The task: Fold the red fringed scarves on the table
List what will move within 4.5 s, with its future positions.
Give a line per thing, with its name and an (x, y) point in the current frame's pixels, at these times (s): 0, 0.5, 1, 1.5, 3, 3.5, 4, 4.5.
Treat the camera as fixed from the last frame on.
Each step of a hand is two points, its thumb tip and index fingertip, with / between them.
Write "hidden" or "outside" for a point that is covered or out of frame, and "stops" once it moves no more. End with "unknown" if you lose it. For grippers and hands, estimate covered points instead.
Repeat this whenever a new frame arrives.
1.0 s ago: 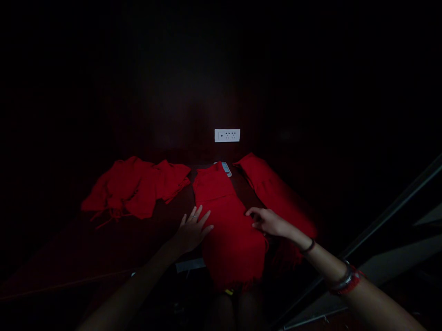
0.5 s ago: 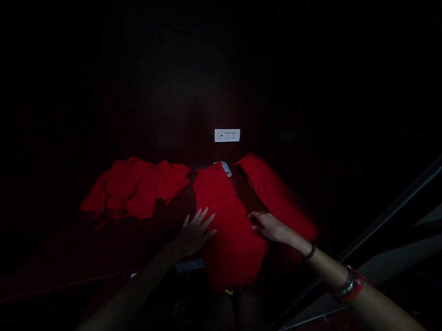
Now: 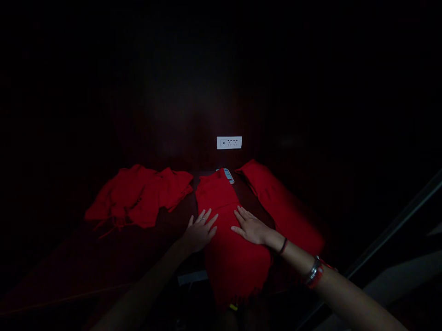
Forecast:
red fringed scarf: (231, 239) (229, 235) (228, 227) (227, 229) (225, 231) (225, 233) (222, 230) (221, 227)
left hand: (215, 229)/(218, 216) (199, 190)/(200, 187) (202, 190)/(205, 189) (195, 192)/(202, 190) (193, 192)/(191, 193) (187, 189)/(187, 193) (200, 195)/(197, 186) (194, 195)/(190, 187)
right hand: (230, 229)/(233, 213) (213, 192)/(216, 181) (212, 197)/(215, 185) (210, 202)/(210, 189) (209, 209)/(211, 192) (210, 213)/(213, 194) (205, 204)/(211, 185) (209, 199)/(214, 184)

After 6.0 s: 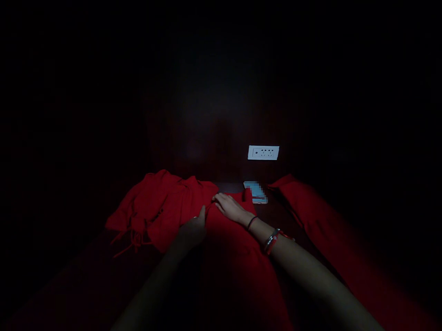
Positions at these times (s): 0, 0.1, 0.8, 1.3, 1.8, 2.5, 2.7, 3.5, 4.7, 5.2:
red fringed scarf: (238, 265) (237, 264) (238, 269) (238, 273) (238, 273) (266, 276) (265, 276) (267, 283) (251, 260) (250, 258)
left hand: (205, 227)/(204, 208) (220, 228)/(214, 208) (230, 228)/(227, 211) (228, 243)/(222, 212) (234, 264)/(239, 228) (248, 276)/(257, 251) (246, 278)/(255, 252) (243, 292)/(253, 245) (224, 197)/(223, 195) (215, 188)/(217, 188)
right hand: (217, 203)/(214, 201) (221, 211)/(218, 200) (234, 252)/(236, 220) (245, 241)/(246, 217) (262, 252)/(257, 231) (276, 267)/(262, 248) (283, 279)/(268, 255) (285, 294)/(265, 271) unknown

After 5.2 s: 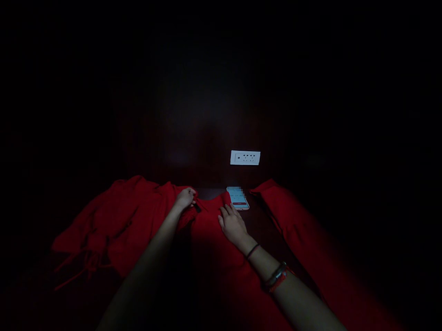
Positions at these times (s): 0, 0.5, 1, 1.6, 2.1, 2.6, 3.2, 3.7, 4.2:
red fringed scarf: (229, 269) (231, 268) (229, 268) (229, 275) (230, 278) (224, 282) stops
left hand: (195, 194)/(198, 194) (202, 198)/(207, 191) unknown
right hand: (219, 215)/(220, 207) (219, 217)/(226, 207) (202, 233)/(212, 213) (204, 240)/(214, 217) (208, 237)/(219, 214) (215, 242)/(227, 222) (235, 225)/(234, 208) (217, 240)/(226, 222) (219, 246)/(226, 221)

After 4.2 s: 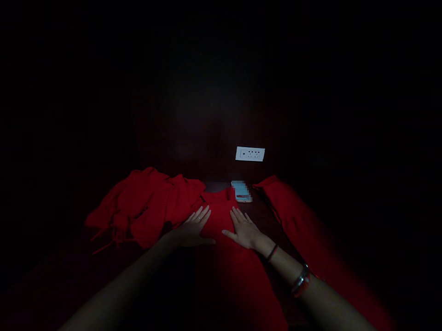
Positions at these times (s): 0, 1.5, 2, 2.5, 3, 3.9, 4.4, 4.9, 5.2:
red fringed scarf: (229, 259) (222, 232) (223, 230) (234, 230) (233, 230) (229, 233) (226, 239) (226, 246) (228, 247)
left hand: (214, 243)/(210, 211) (211, 175)/(211, 174) (214, 175)/(217, 173) (230, 194)/(213, 175) (217, 179)/(210, 165) (216, 179)/(209, 174) (208, 190)/(207, 180) (204, 197)/(203, 187) (211, 196)/(213, 187)
right hand: (223, 231)/(230, 211) (240, 174)/(237, 171) (243, 168)/(241, 166) (234, 170)/(232, 166) (244, 164)/(244, 157) (243, 169)/(243, 164) (236, 177)/(237, 170) (223, 216)/(221, 208) (222, 220)/(223, 205)

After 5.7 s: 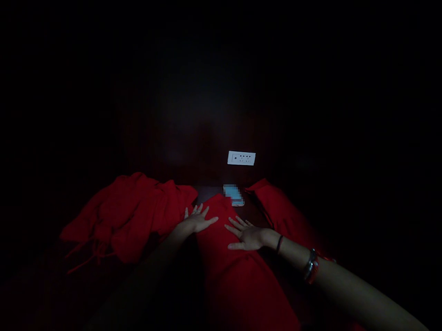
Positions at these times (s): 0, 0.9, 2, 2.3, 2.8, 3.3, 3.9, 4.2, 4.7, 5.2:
red fringed scarf: (235, 263) (239, 264) (236, 258) (236, 263) (239, 275) (240, 282) (239, 280) (237, 275) stops
left hand: (216, 215)/(209, 205) (222, 211)/(221, 204) (202, 211)/(203, 202) (209, 219)/(209, 211) (209, 229)/(214, 216) (191, 228)/(191, 215) (200, 223)/(201, 217) (201, 221)/(203, 215) (200, 222)/(204, 219) (198, 221)/(202, 215)
right hand: (228, 247)/(225, 224) (216, 247)/(219, 224) (214, 214)/(216, 204) (216, 214)/(217, 206) (217, 245)/(222, 223) (243, 233)/(250, 221) (236, 255)/(239, 230) (264, 262)/(258, 243) (265, 252)/(259, 236) (265, 248)/(257, 236)

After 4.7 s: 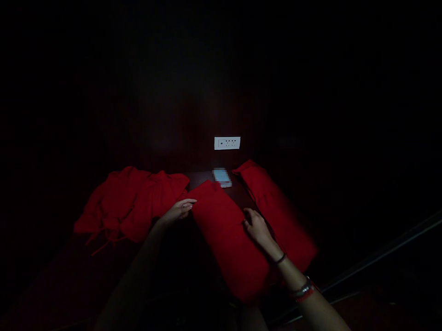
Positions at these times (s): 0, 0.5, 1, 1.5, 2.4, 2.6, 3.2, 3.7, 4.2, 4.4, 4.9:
left hand: (194, 205)/(197, 202) (192, 204)/(195, 199) (191, 211)/(195, 201) (192, 213)/(196, 201) (198, 209)/(195, 210) (201, 204)/(198, 205) (194, 208)/(194, 207) (207, 208)/(210, 198) (210, 214)/(214, 203) (209, 221)/(214, 209) (196, 207)/(194, 211)
right hand: (247, 220)/(243, 209) (248, 217)/(242, 209) (213, 242)/(210, 223) (210, 245)/(204, 239) (213, 243)/(203, 247) (216, 238)/(205, 242) (215, 241)/(206, 243) (220, 223)/(222, 207) (220, 224)/(228, 207) (223, 228)/(230, 211) (230, 192)/(230, 192)

